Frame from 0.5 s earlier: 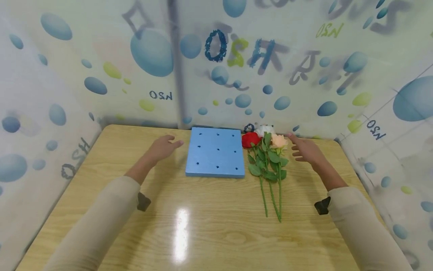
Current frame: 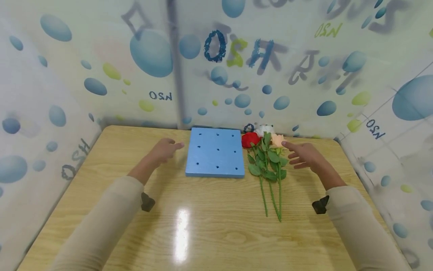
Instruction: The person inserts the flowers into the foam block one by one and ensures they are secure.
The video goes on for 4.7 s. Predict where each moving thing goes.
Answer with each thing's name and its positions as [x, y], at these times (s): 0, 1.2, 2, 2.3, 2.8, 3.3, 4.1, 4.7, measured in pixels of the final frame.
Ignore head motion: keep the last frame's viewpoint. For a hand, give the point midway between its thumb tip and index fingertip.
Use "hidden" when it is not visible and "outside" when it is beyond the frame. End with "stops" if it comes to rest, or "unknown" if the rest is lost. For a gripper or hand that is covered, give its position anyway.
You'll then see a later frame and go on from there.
peach rose: [279, 166] [279, 166] [278, 166] [281, 164] [283, 162] [286, 157] [281, 146] [273, 138]
left hand: [175, 143] [183, 151] stops
right hand: [283, 147] [274, 161] [275, 164] [277, 163] [280, 158] [282, 153] [277, 145] [269, 134]

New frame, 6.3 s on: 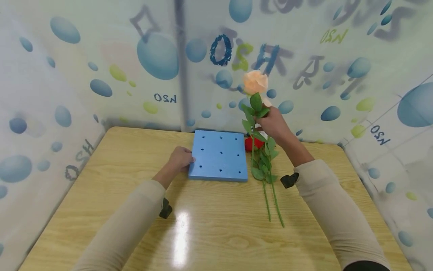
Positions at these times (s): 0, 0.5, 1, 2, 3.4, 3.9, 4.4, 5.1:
peach rose: [254, 119] [247, 115] [241, 111] [228, 102] [211, 99] [205, 99] [204, 102] [202, 105]
right hand: [250, 113] [244, 107] [237, 103] [223, 96] [208, 92] [202, 92] [201, 99] [201, 105]

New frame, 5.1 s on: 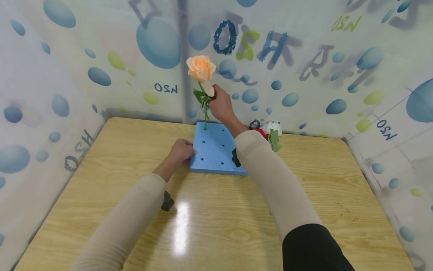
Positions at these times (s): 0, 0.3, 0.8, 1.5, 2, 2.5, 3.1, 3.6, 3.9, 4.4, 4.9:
peach rose: [204, 96] [206, 95] [208, 94] [215, 93] stops
right hand: [203, 96] [205, 95] [209, 95] [219, 91] [234, 88] [246, 94] [259, 104] [265, 108] [270, 112] [275, 120] [276, 129]

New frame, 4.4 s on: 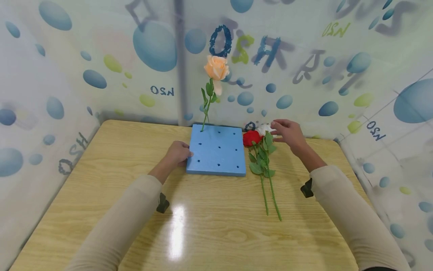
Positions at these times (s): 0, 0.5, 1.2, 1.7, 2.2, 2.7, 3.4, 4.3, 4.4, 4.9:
white rose: [268, 159] [268, 159] [268, 159] [268, 159] [264, 157] [265, 155] [267, 147] [266, 130] [265, 129] [261, 119]
right hand: [269, 121] [270, 131] [269, 143] [265, 153] [264, 158] [266, 153] [268, 143] [266, 128] [265, 127] [262, 120]

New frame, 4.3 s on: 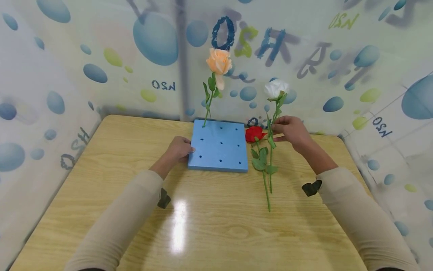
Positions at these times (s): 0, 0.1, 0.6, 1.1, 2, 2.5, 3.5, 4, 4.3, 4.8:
white rose: [273, 126] [272, 125] [269, 116] [266, 104] [258, 90] [253, 86] [242, 79] [238, 78] [235, 78] [234, 81]
right hand: [269, 124] [268, 123] [265, 116] [263, 106] [253, 90] [248, 86] [237, 79] [233, 78] [231, 77] [230, 82]

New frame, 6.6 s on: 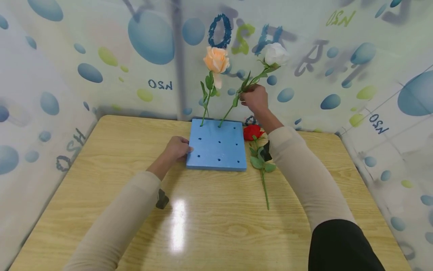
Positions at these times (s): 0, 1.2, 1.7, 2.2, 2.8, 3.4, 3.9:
right hand: [238, 92] [258, 100] [263, 113] [265, 125] [261, 138] [257, 149] [255, 153]

